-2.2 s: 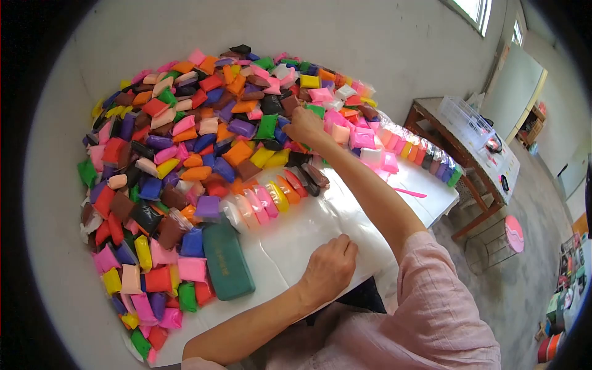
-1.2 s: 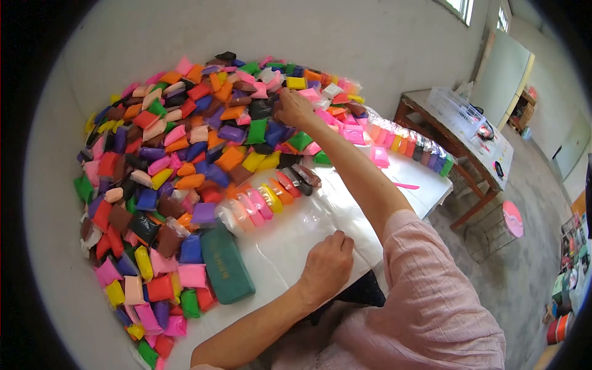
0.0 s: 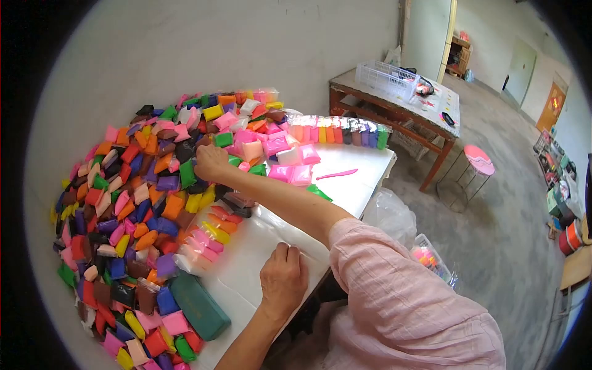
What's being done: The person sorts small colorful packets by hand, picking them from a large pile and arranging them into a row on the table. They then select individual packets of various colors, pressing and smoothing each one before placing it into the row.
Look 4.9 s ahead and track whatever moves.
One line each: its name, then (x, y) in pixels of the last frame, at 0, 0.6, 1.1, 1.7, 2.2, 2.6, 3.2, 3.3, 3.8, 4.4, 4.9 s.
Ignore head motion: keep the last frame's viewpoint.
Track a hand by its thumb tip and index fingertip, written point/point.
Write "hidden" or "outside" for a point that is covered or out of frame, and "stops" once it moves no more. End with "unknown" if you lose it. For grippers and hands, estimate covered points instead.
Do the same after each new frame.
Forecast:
purple clay packet: (167, 183) (167, 183) (167, 183) (167, 183) (167, 183) (161, 185) (195, 197) (241, 220) (284, 242) stops
crinkled blue clay packet: hidden (241, 213) (271, 240) (267, 234) stops
left hand: (301, 258)/(297, 255) (265, 250)/(246, 236) (273, 251)/(266, 246) (281, 254)/(279, 251) (289, 256)/(286, 251) (288, 256)/(285, 249) (250, 249)/(244, 244) (243, 248)/(235, 242) (267, 255)/(266, 250) (285, 256)/(281, 257) (285, 259)/(282, 261)
right hand: (199, 166)/(203, 160) (243, 201)/(252, 188) (270, 222)/(276, 214) (246, 173)/(252, 169) (213, 156)/(214, 152) (169, 192)/(168, 184) (209, 194)/(201, 184) (256, 224)/(249, 213) (300, 234)/(289, 230) (302, 251)/(306, 241) (304, 249)/(308, 246)

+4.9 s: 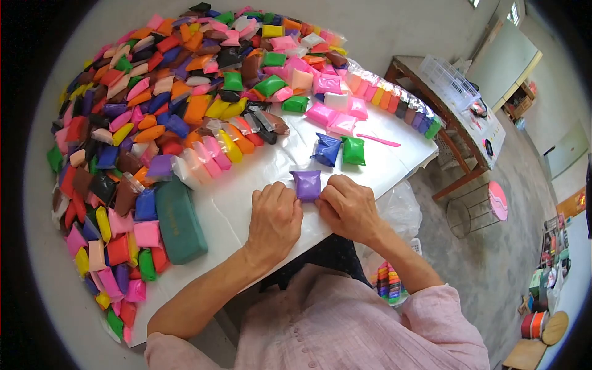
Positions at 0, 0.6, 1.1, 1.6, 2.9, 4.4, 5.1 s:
purple clay packet: (307, 185) (319, 179) (315, 128) (282, 113) (278, 117) stops
crinkled blue clay packet: (327, 150) (327, 150) (327, 150) (327, 150) (327, 150) (344, 149) (352, 148)
left hand: (297, 203)/(293, 204) (299, 197)/(295, 196) (297, 195)/(293, 184) (299, 202)/(301, 195) (305, 210)/(307, 204) (307, 208)/(309, 204) (309, 209)/(310, 208)
right hand: (320, 200)/(327, 199) (329, 191)/(322, 173) (317, 145)/(308, 112) (287, 128)/(282, 104) (270, 144)/(276, 108) (336, 168)/(330, 152) (341, 170)/(336, 154)

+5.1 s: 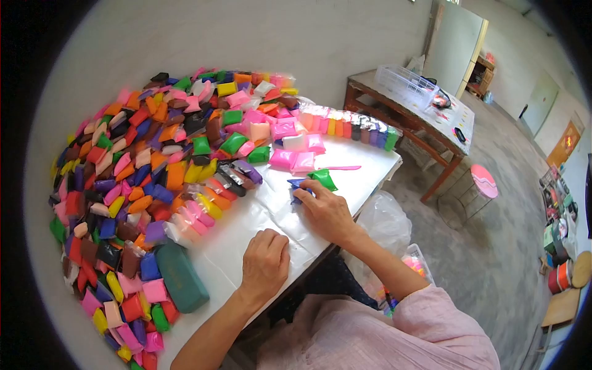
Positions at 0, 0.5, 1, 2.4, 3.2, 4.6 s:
blue clay packet: hidden hidden hidden hidden (272, 216) (275, 230)
left hand: (285, 246)/(285, 244) (286, 247)/(285, 245) (285, 249)/(284, 244) (287, 252)/(286, 245) (266, 235)/(260, 227) (266, 240)/(264, 236)
right hand: (307, 205)/(299, 192) (306, 206)/(299, 193) (306, 203)/(298, 188) (178, 153)/(181, 147) (260, 200)/(262, 201) (285, 235)/(271, 215)

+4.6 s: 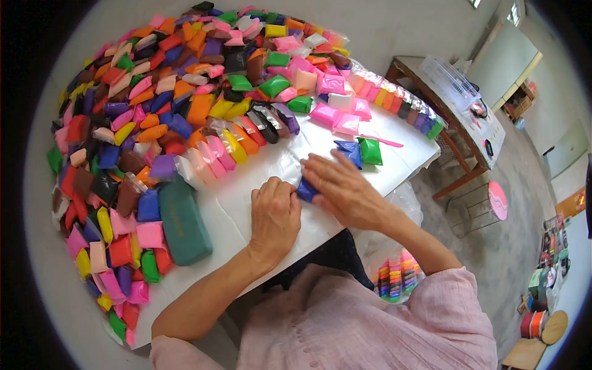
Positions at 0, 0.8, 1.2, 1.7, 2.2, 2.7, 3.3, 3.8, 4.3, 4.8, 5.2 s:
blue clay packet: (307, 189) (309, 190) (309, 190) (310, 189) (310, 184) (311, 182) (315, 175) (309, 105) (294, 115) stops
right hand: (317, 198)/(307, 171) (322, 206)/(311, 173) (322, 208)/(310, 170) (323, 206)/(325, 186) (320, 205)/(326, 201) (325, 196)/(333, 198) (329, 185)/(328, 187) (311, 116)/(320, 111) (307, 127)/(305, 119) (313, 155)/(316, 139) (356, 170)/(360, 155)

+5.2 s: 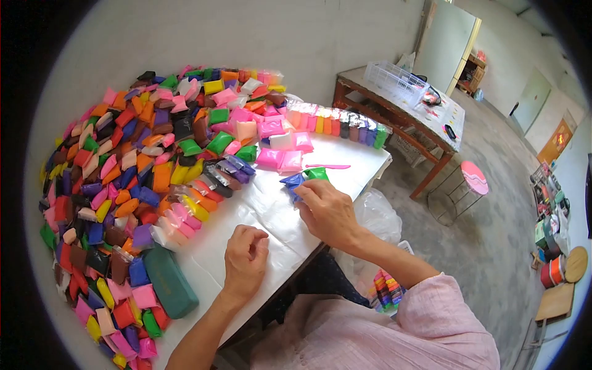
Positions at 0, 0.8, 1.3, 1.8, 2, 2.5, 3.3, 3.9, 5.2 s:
green clay packet: (316, 175) (316, 179) (316, 194) (279, 227) (276, 228) (275, 229) (281, 229) (274, 234) (280, 232)
right hand: (300, 205)/(299, 191) (312, 194)/(315, 168) (321, 196)/(316, 185) (273, 205)/(288, 213) (276, 222)/(279, 217) (282, 243)/(276, 231) (296, 251)/(294, 240) (285, 263)/(272, 228) (299, 256)/(289, 228)

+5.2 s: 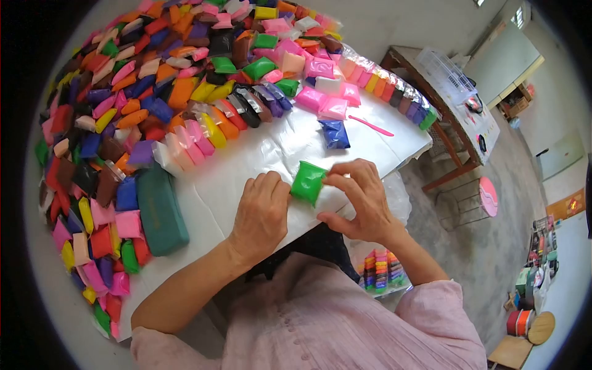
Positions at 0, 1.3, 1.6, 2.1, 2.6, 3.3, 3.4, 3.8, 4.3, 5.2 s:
green clay packet: (308, 182) (305, 168) (305, 114) (289, 91) (289, 93) (289, 89) stops
left hand: (285, 198)/(287, 193) (301, 214)/(304, 201) (298, 209)/(303, 195) (295, 209)/(297, 202) (298, 210)/(298, 208) (299, 211)/(298, 209) stops
right hand: (322, 216)/(324, 181) (303, 179)/(315, 162) (305, 115)/(303, 115) (293, 96)/(286, 84) (292, 98)/(284, 86) (293, 98)/(292, 93) (294, 98)/(295, 93) (299, 101)/(294, 78) (280, 118)/(264, 96) (253, 129)/(234, 110)

